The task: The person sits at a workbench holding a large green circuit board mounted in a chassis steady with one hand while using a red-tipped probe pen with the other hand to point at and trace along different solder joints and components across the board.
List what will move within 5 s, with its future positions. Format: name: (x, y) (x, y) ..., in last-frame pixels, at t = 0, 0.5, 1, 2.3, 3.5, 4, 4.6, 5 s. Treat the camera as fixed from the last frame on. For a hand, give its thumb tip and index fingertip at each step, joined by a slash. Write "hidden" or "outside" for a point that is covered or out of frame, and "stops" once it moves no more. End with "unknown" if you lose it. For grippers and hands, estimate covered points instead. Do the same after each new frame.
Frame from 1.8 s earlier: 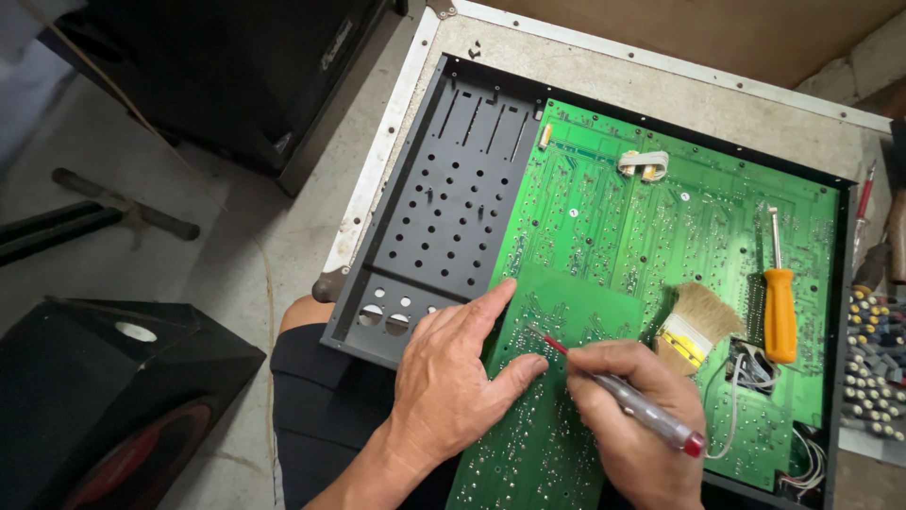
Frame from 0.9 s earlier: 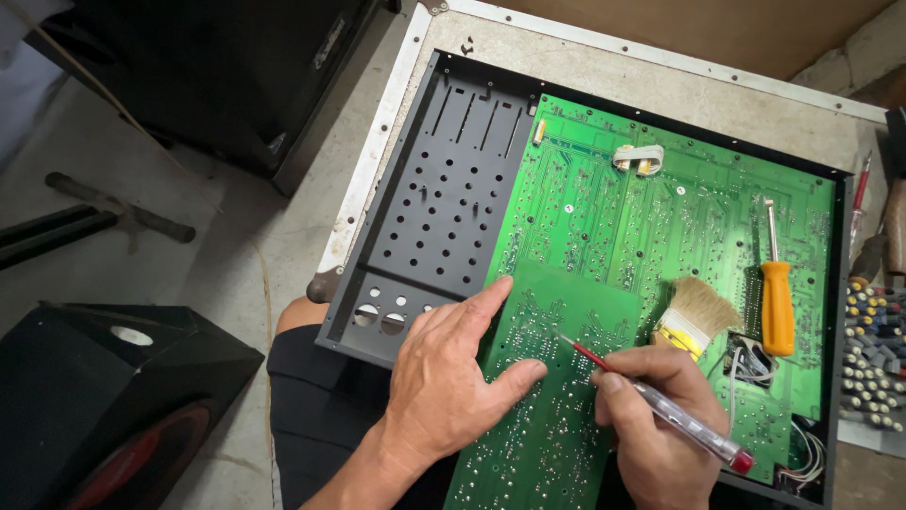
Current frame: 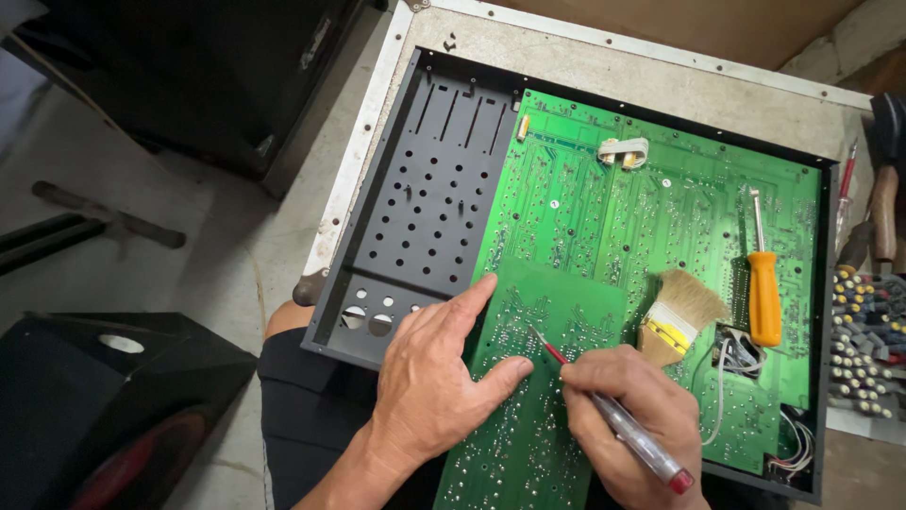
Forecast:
clear probe screwdriver with red tip and cap: (609, 407) (621, 397) (613, 403) (613, 395) (610, 377) (632, 325) (620, 334) (613, 332)
right hand: (569, 387)/(574, 373) (578, 384)/(583, 370) (573, 390)/(577, 377) (576, 376)/(581, 360) (575, 373)/(577, 353) (589, 319)/(586, 295) (571, 331)/(570, 314) (563, 330)/(564, 313)

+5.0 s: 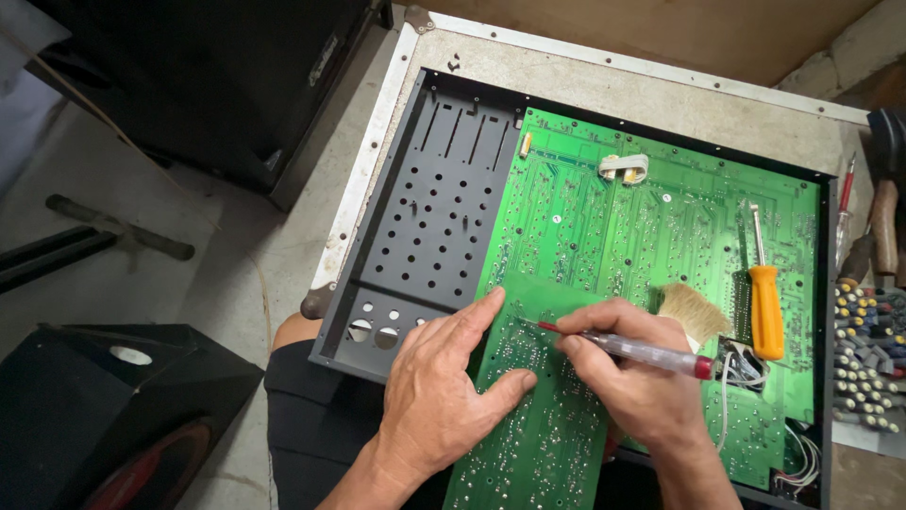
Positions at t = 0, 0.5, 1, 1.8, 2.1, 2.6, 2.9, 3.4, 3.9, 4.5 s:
clear probe screwdriver with red tip and cap: (616, 344) (613, 346) (613, 347) (590, 403) (583, 402) (605, 416) (604, 417) (585, 401) (612, 417) (605, 409)
right hand: (566, 343)/(567, 326) (563, 344)/(564, 327) (564, 343)/(563, 325) (551, 380)/(558, 366) (547, 377)/(555, 365) (569, 382)/(581, 369) (569, 381)/(579, 375) (556, 371)/(567, 359) (576, 378)/(588, 371) (571, 372)/(581, 367)

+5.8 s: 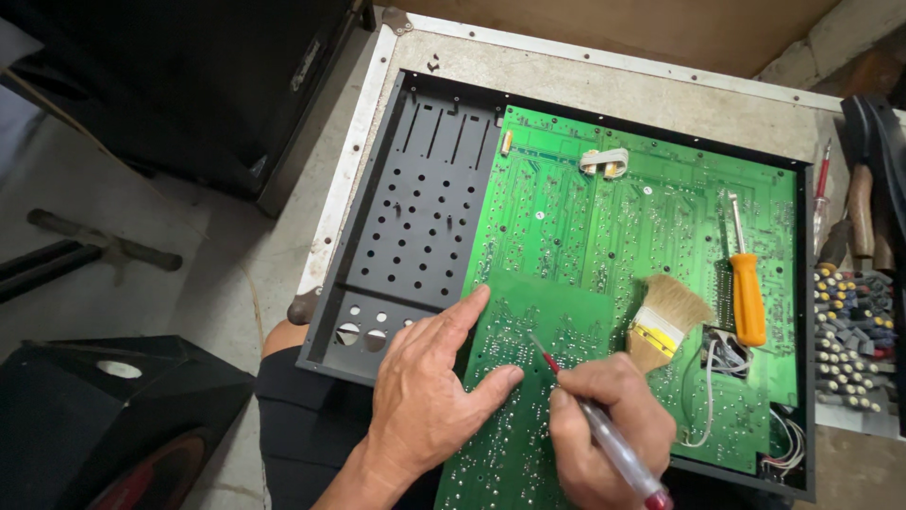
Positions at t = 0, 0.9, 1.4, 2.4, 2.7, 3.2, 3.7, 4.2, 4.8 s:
clear probe screwdriver with red tip and cap: (596, 419) (592, 434) (601, 432) (639, 374) (636, 376) (631, 381) (643, 418) (588, 438) (576, 452)
right hand: (565, 389)/(574, 381) (559, 399)/(570, 391) (567, 394)/(580, 388) (588, 362)/(590, 350) (585, 365)/(588, 355) (581, 369)/(583, 362) (597, 392)/(616, 378) (555, 410)/(570, 397) (551, 420)/(563, 415)

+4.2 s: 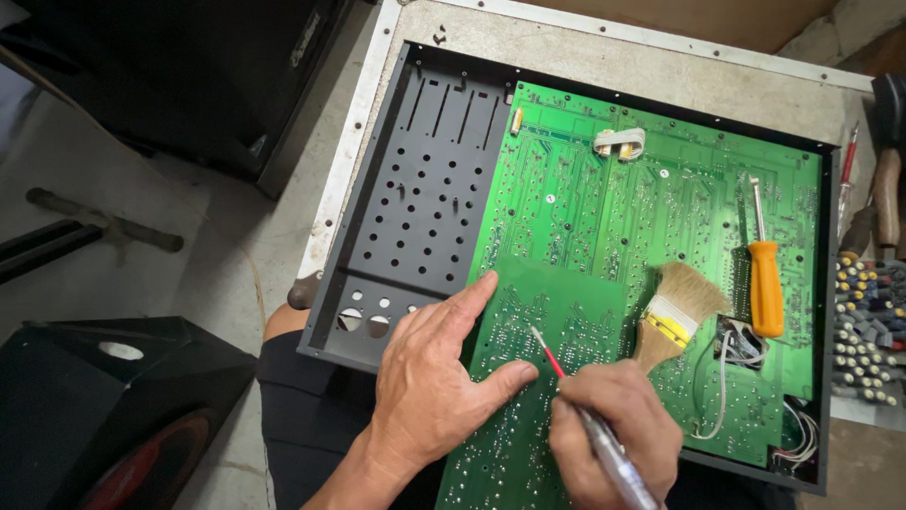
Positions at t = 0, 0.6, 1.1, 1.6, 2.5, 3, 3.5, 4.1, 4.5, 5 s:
clear probe screwdriver with red tip and cap: (593, 426) (581, 440) (586, 433) (589, 438) (589, 442) (609, 410) (632, 386) (636, 387) (627, 390) (626, 439)
left hand: (529, 376)/(485, 275) (529, 373)/(483, 273) (527, 374)/(484, 272) (486, 327)/(487, 273) stops
right hand: (560, 398)/(576, 385) (555, 407)/(568, 403) (555, 406)/(572, 394) (560, 412)/(576, 399) (556, 411)/(568, 403) (568, 397)/(578, 379) (589, 385)/(593, 367) (595, 384)/(596, 369) (583, 388)/(585, 376) (579, 420)/(579, 405)

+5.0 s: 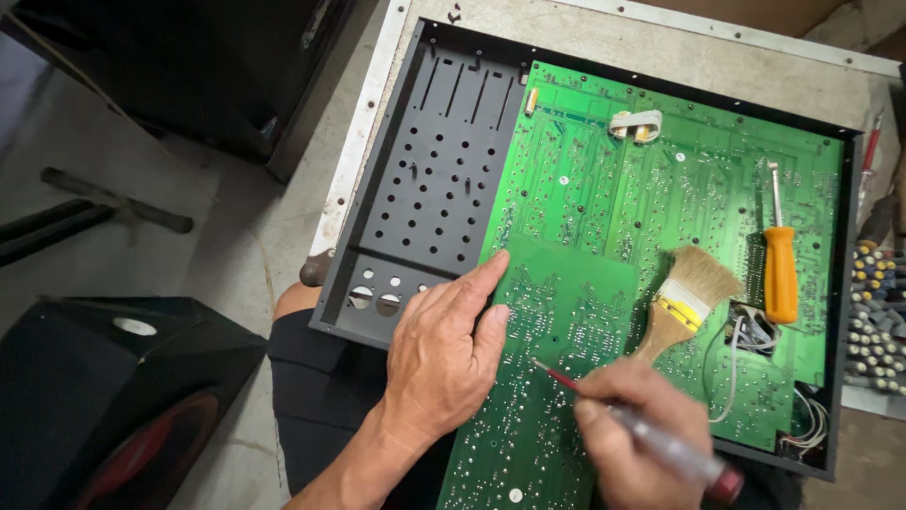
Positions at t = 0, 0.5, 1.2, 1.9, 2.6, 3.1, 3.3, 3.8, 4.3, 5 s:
clear probe screwdriver with red tip and cap: (633, 424) (549, 448) (660, 423) (574, 445) (562, 446) (587, 432) (596, 436) (585, 388) (587, 398) (587, 390)
left hand: (502, 311)/(501, 254) (503, 313)/(502, 256) (504, 311)/(504, 253) (501, 313)/(502, 254) (501, 314)/(497, 253) (505, 301)/(502, 243) (508, 291)/(504, 235) (511, 268)/(509, 216) (507, 270)/(507, 220) (525, 366)/(486, 282)
right hand: (586, 404)/(586, 390) (523, 411)/(542, 402) (610, 394)/(621, 373) (540, 419)/(552, 410) (529, 411)/(547, 405) (546, 393)/(567, 384) (571, 424)/(583, 393) (564, 397)/(577, 363) (562, 394)/(580, 374) (574, 396)/(588, 374)

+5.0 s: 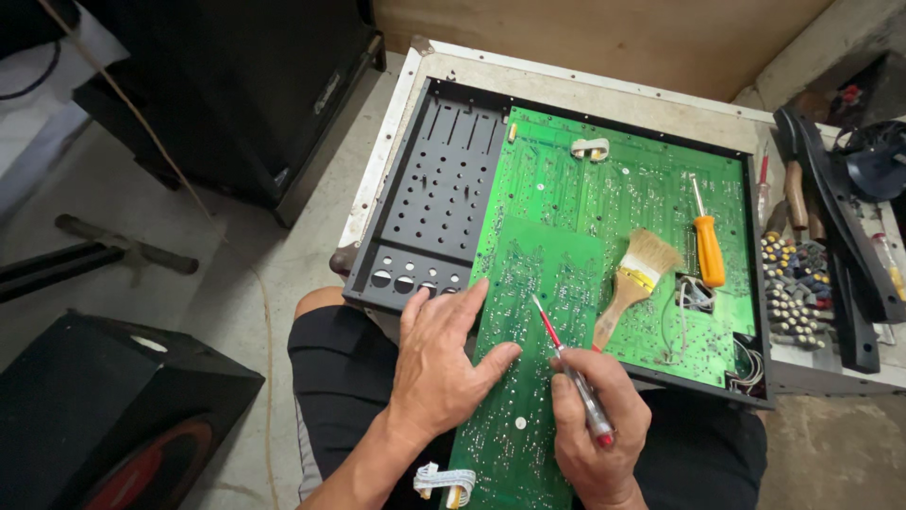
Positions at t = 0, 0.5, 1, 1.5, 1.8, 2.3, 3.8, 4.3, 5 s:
clear probe screwdriver with red tip and cap: (572, 370) (565, 379) (560, 376) (563, 364) (562, 375) (608, 336) (577, 367) (567, 370) (562, 364)
right hand: (561, 377)/(571, 355) (550, 377)/(563, 361) (544, 375)/(557, 360) (544, 373)/(559, 354) (548, 378)/(563, 361) (606, 326)/(600, 325) (562, 359)/(577, 349) (553, 367)/(564, 356) (544, 368)/(562, 349)

